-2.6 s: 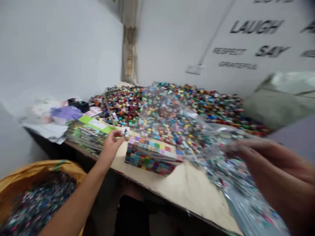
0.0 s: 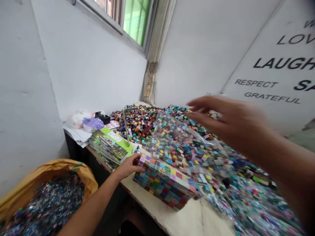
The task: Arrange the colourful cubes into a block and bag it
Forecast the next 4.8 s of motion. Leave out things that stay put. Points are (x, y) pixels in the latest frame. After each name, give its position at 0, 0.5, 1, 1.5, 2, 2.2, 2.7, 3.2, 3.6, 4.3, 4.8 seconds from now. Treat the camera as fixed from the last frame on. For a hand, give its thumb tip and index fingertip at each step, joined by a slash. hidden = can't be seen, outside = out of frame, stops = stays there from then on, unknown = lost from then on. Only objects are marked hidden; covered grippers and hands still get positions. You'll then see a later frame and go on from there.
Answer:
clear plastic bag: (180, 149) (173, 149) (172, 148) (178, 146) (176, 146) (176, 145) (181, 147) (184, 150) (189, 148) (179, 147) (179, 145)
left hand: (145, 172)/(147, 158) (145, 172)/(146, 160) (145, 172)/(145, 159) (144, 170)/(145, 154) (146, 171)/(147, 159) (146, 173)/(147, 159) (147, 173)/(147, 158) (147, 174)/(148, 159) (147, 174)/(149, 160) (143, 164)/(145, 155) (141, 169)/(144, 156)
right hand: (176, 116)/(178, 109) (164, 117)/(163, 121) (165, 124)/(153, 112) (277, 155)/(285, 133) (182, 198)/(181, 181) (182, 198)/(181, 184) (252, 177)/(233, 161) (270, 165)/(258, 160) (262, 144)/(263, 148) (184, 190)/(185, 179) (182, 191)/(181, 178)

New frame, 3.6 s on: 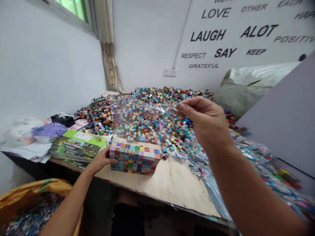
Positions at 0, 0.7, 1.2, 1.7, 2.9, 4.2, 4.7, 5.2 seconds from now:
clear plastic bag: (142, 125) (140, 126) (140, 125) (138, 125) (133, 136) (137, 139) stops
left hand: (118, 161)/(119, 148) (112, 154)/(114, 145) (111, 159)/(114, 146) (111, 157)/(112, 149) (107, 162)/(106, 149) (114, 158)/(113, 148) (110, 161)/(110, 152) (116, 165)/(116, 156)
right hand: (176, 104)/(179, 107) (148, 160)/(151, 150) (148, 161)/(148, 151) (147, 159)/(148, 148) (148, 163)/(148, 152) (159, 166)/(157, 168) (157, 165)/(157, 163) (149, 168)/(147, 158)

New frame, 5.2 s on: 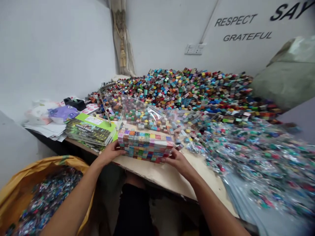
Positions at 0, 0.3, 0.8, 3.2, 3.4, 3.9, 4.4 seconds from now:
left hand: (127, 152)/(127, 142) (127, 154)/(127, 143) (126, 155)/(126, 144) (120, 143)/(119, 134) (123, 146)/(124, 129) (126, 147)/(127, 135) (127, 152)/(127, 140)
right hand: (161, 158)/(160, 147) (158, 160)/(159, 149) (161, 159)/(160, 146) (168, 156)/(171, 155) (168, 156)/(172, 155) (169, 154)/(168, 158) (166, 159)/(167, 145)

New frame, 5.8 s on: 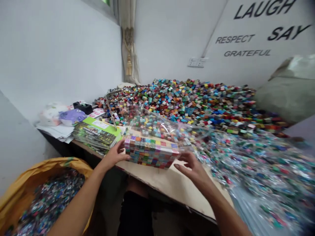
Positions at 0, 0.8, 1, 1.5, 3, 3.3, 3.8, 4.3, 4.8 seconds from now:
left hand: (130, 155)/(130, 140) (130, 157)/(130, 148) (124, 152)/(126, 148) (124, 152)/(127, 151) (126, 143)/(128, 144) (124, 144)/(127, 145) (125, 144)/(127, 144) (124, 143)/(122, 133) (131, 151)/(127, 140)
right hand: (174, 160)/(175, 152) (168, 160)/(169, 150) (174, 160)/(174, 154) (175, 161)/(175, 161) (174, 164)/(177, 165) (174, 162)/(175, 162) (179, 163)/(177, 163) (173, 161)/(173, 143) (175, 155)/(169, 145)

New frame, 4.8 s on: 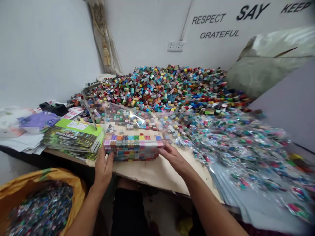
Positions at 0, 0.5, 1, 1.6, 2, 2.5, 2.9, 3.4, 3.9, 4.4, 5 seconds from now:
left hand: (112, 153)/(107, 141) (116, 153)/(112, 143) (115, 158)/(114, 148) (115, 158)/(114, 148) (116, 157)/(112, 143) (112, 155)/(111, 143) (105, 138)/(106, 137) (106, 138)/(107, 137) (106, 138)/(107, 138) (104, 141)/(107, 140) (106, 144)/(109, 144)
right hand: (157, 148)/(151, 139) (150, 158)/(149, 143) (149, 158)/(149, 144) (156, 144)/(154, 131) (155, 152)/(152, 137) (158, 148)/(158, 138) (163, 145)/(161, 144) (162, 150)/(160, 149) (162, 151)/(160, 151) (161, 150)/(160, 151) (160, 155)/(159, 156)

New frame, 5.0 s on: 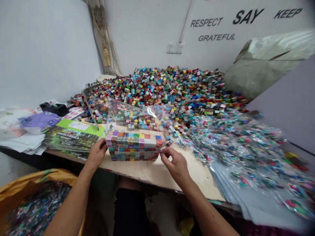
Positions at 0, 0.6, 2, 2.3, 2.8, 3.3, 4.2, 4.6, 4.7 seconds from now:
clear plastic bag: (135, 127) (134, 133) (132, 133) (131, 133) (133, 133) (126, 135) (127, 136) (130, 130) (129, 132)
left hand: (109, 143)/(111, 143) (108, 147)/(111, 145) (115, 160)/(112, 149) (115, 159)/(112, 153) (115, 159)/(113, 152) (117, 159)/(112, 149) (118, 159)/(112, 149) (118, 159)/(114, 148) (116, 159)/(114, 147)
right hand: (162, 154)/(161, 155) (161, 155)/(162, 158) (158, 161)/(159, 149) (154, 159)/(152, 149) (155, 159)/(152, 149) (160, 161)/(155, 148) (163, 150)/(160, 144) (158, 153)/(158, 148) (158, 154)/(157, 148)

